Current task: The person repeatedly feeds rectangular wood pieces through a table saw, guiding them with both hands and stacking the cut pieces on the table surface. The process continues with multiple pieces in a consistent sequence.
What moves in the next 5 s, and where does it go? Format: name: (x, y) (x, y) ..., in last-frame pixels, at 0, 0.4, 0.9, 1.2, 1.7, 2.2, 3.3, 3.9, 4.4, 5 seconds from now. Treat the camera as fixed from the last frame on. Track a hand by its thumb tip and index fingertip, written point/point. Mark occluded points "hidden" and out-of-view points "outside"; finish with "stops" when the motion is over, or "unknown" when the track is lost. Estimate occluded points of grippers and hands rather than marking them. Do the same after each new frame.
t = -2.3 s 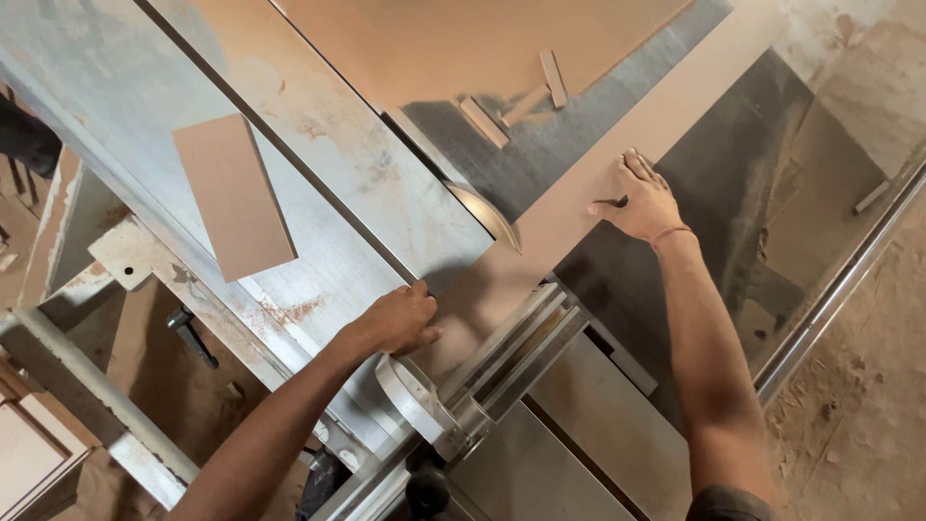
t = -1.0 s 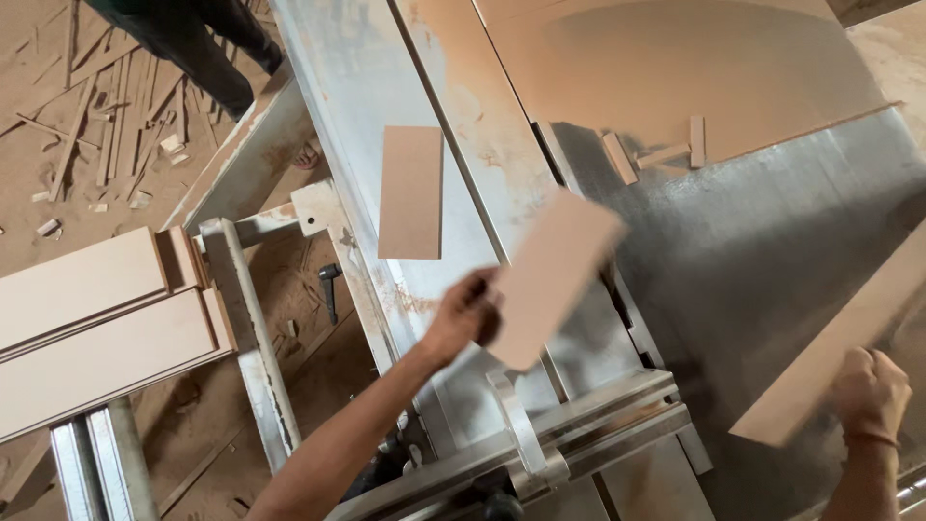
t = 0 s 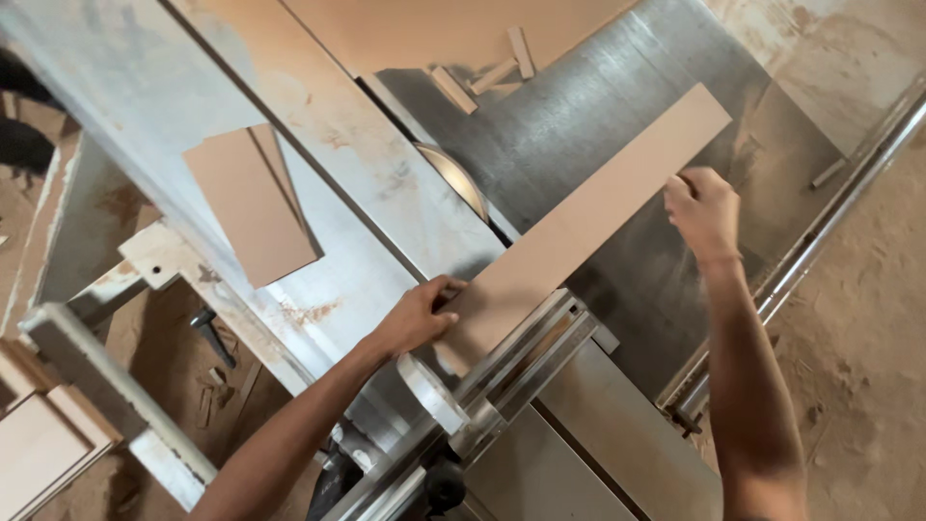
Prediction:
long MDF strip: (582, 227) (583, 220) (576, 223) (625, 168) (666, 201) (687, 239) (529, 239) (525, 255) (524, 255) (602, 213)
short rectangular MDF piece: hidden hidden hidden (488, 305) (480, 304) (369, 210) (241, 203) stops
sliding saw table with aluminium crosscut fence: (528, 362) (536, 353) (535, 349) (529, 343) (525, 344) (524, 352) (524, 352) (527, 343) (526, 342) (520, 348)
left hand: (455, 317)/(462, 286) (446, 321)/(453, 300) (448, 321)/(450, 305) (447, 318)/(448, 301) (444, 319)/(444, 299) (338, 252)/(325, 224) (455, 287)/(465, 266) (442, 310)/(445, 296) (438, 315)/(441, 299) (433, 313)/(437, 303)
right hand: (672, 182)/(670, 195) (619, 209)/(644, 172) (610, 216)/(637, 169) (607, 212)/(638, 165) (670, 246)/(677, 191) (669, 237)/(697, 234) (643, 195)/(645, 195) (600, 221)/(613, 176) (593, 220)/(605, 177) (628, 227)/(655, 172)

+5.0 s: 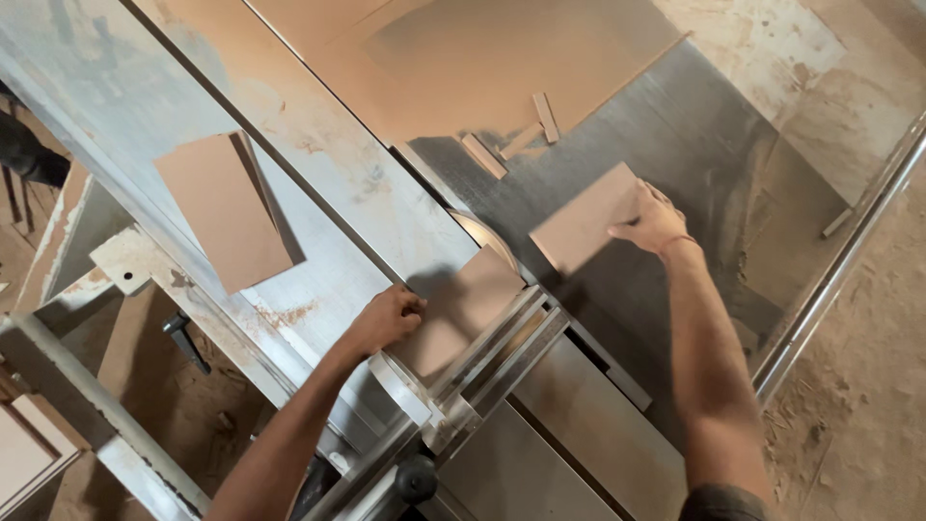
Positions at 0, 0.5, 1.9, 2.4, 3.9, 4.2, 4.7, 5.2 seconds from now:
long MDF strip: (587, 220) (649, 297) (446, 289) (455, 296) (364, 243) (226, 223) (207, 225) (207, 225)
short rectangular MDF piece: (457, 313) (450, 276) (235, 205) (235, 205) (235, 205) hidden hidden hidden
sliding saw table with aluminium crosscut fence: (503, 352) (480, 346) (489, 345) (497, 338) (450, 361) (467, 365) (460, 363) (460, 363)
metal flip stop: (404, 389) (404, 389) (404, 389) (404, 389) (404, 389) (404, 389) (457, 359) (387, 398)
left hand: (416, 316)/(421, 307) (406, 293)/(406, 268) (425, 296)/(422, 277) (417, 312)/(422, 297) (362, 264)/(351, 238) (242, 236)/(231, 221) (128, 409)/(49, 387) (166, 485)/(138, 415)
right hand: (612, 232)/(638, 179) (628, 233)/(653, 223) (583, 256)/(584, 249) (480, 369)/(479, 365) (439, 364)/(440, 363) (456, 365)/(460, 364) (478, 355)/(473, 321) (431, 460)/(445, 387)

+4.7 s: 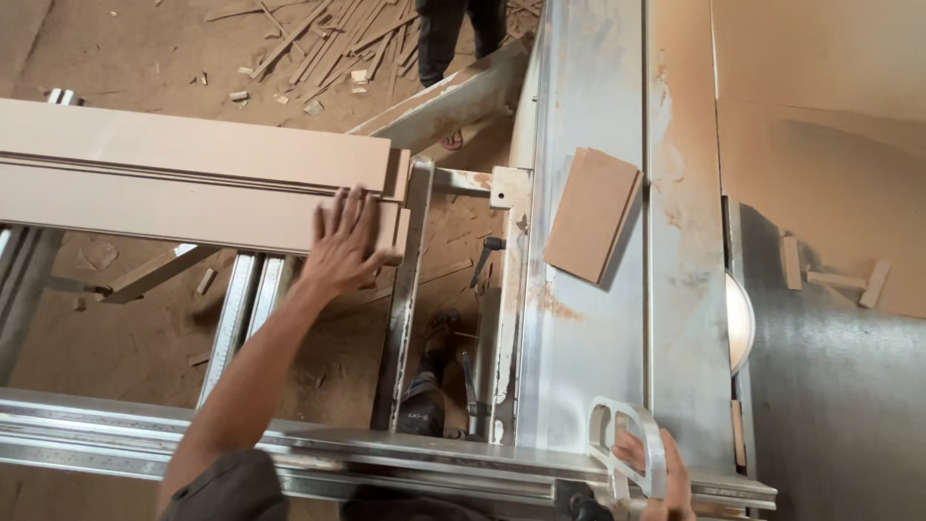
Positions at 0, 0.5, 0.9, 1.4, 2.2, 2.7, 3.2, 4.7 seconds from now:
long MDF strip: (181, 210) (268, 258) (472, 354) (521, 381) (528, 387) (483, 278) (728, 423) (898, 423)
sliding saw table with aluminium crosscut fence: (694, 492) (694, 492) (694, 492) (694, 492) (668, 465) outside outside (656, 469)
metal flip stop: (627, 446) (614, 444) (629, 452) (625, 437) (563, 414) stops
left hand: (395, 249)/(369, 190) (372, 320)/(400, 260) (498, 381)/(533, 343) (517, 403)/(544, 366) (503, 390)/(513, 356) (418, 317)/(404, 297) unknown
right hand: (642, 459)/(645, 424) outside/(635, 472) outside/(633, 470) (638, 511)/(636, 438) (609, 408)/(615, 411) (698, 451)/(705, 437) outside (862, 430)/(900, 426)

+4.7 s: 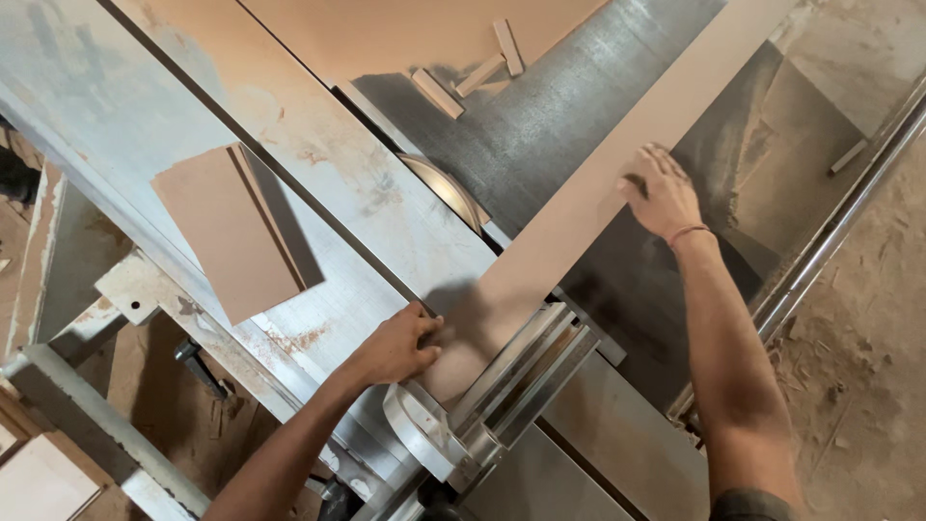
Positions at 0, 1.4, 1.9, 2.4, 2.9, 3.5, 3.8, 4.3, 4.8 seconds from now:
long MDF strip: (615, 181) (715, 138) (724, 161) (731, 163) (595, 201) (589, 192) (591, 199) (638, 130) (695, 198)
short rectangular MDF piece: hidden (474, 326) (448, 283) (208, 230) stops
sliding saw table with aluminium crosscut fence: (528, 373) (528, 376) (510, 376) (510, 376) (510, 376) (520, 372) (517, 367) (515, 352) (519, 372)
left hand: (433, 351)/(438, 317) (433, 352)/(430, 332) (384, 327)/(381, 297) (241, 270)/(221, 254) (443, 328)/(441, 287) (412, 353)/(428, 321) (416, 354)/(429, 321) (422, 352)/(429, 331) (444, 350)/(435, 333)
right hand: (626, 182)/(644, 151) (663, 216)/(688, 200) (724, 257)/(757, 243) (756, 234)/(746, 259) (641, 214)/(631, 241) (602, 211)/(626, 173) (598, 211)/(624, 171) (603, 200)/(629, 164) (654, 251)/(704, 234)

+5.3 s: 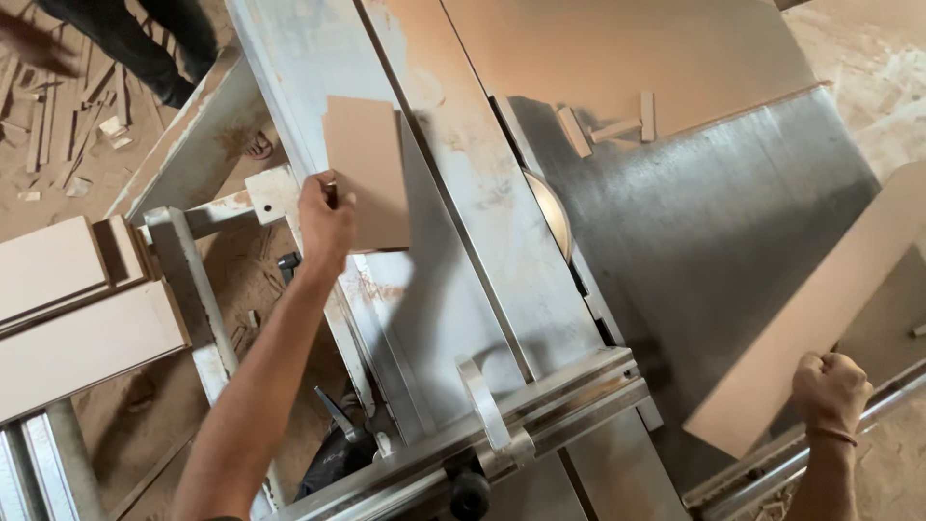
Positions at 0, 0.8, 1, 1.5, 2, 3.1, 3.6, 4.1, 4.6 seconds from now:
long MDF strip: (817, 311) (667, 287) (657, 273) (659, 274) (728, 238) (803, 344) (694, 318) (613, 301) (605, 309)
short rectangular MDF piece: hidden hidden hidden hidden (558, 331) (388, 165) (364, 165) stops
sliding saw table with aluminium crosscut fence: (572, 401) (572, 401) (576, 387) (581, 388) (585, 380) (576, 396) (576, 396) (576, 396) (592, 396)
left hand: (350, 196)/(339, 177) (517, 322)/(526, 300) (515, 327)/(518, 312) (498, 336)/(513, 317) (502, 333)/(505, 324) (368, 202)/(355, 177) (530, 304)/(531, 289) (532, 327)/(535, 309) (505, 336)/(516, 316)
right hand: (817, 359)/(805, 372) (751, 263)/(778, 253) (713, 261)/(743, 241) (698, 272)/(747, 244) (699, 269)/(746, 243) (805, 339)/(811, 349) (740, 320)/(728, 321) (729, 262)/(758, 247) (688, 296)/(713, 258)

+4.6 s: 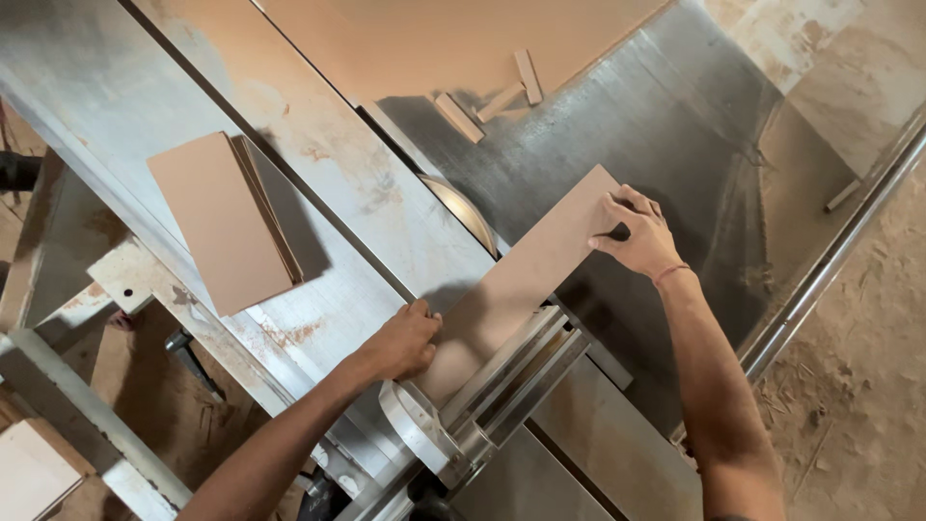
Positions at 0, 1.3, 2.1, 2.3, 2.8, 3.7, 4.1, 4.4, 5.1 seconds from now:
long MDF strip: (518, 284) (638, 281) (613, 228) (574, 223) (479, 314) (467, 328) (462, 330) (459, 334) (240, 231)
short rectangular MDF piece: hidden (459, 324) (195, 218) (213, 220) (213, 220) (213, 220) (213, 220) (213, 220) hidden
sliding saw table with aluminium crosscut fence: (521, 376) (505, 367) (500, 371) (500, 371) (500, 371) (515, 371) (510, 376) (513, 375) (536, 383)
left hand: (426, 345)/(435, 319) (426, 339)/(426, 308) (190, 265)/(147, 236) (323, 286)/(323, 266) (445, 329)/(441, 297) (429, 350)/(424, 334) (429, 343)/(425, 327) (440, 340)/(428, 320) (216, 265)/(174, 245)
right hand: (593, 243)/(604, 199) (663, 272)/(676, 219) (667, 198)/(668, 181) (625, 217)/(635, 197) (612, 283)/(614, 270) (480, 428)/(470, 410) (475, 429)/(469, 413) (476, 437)/(470, 417) (503, 417)/(500, 395)

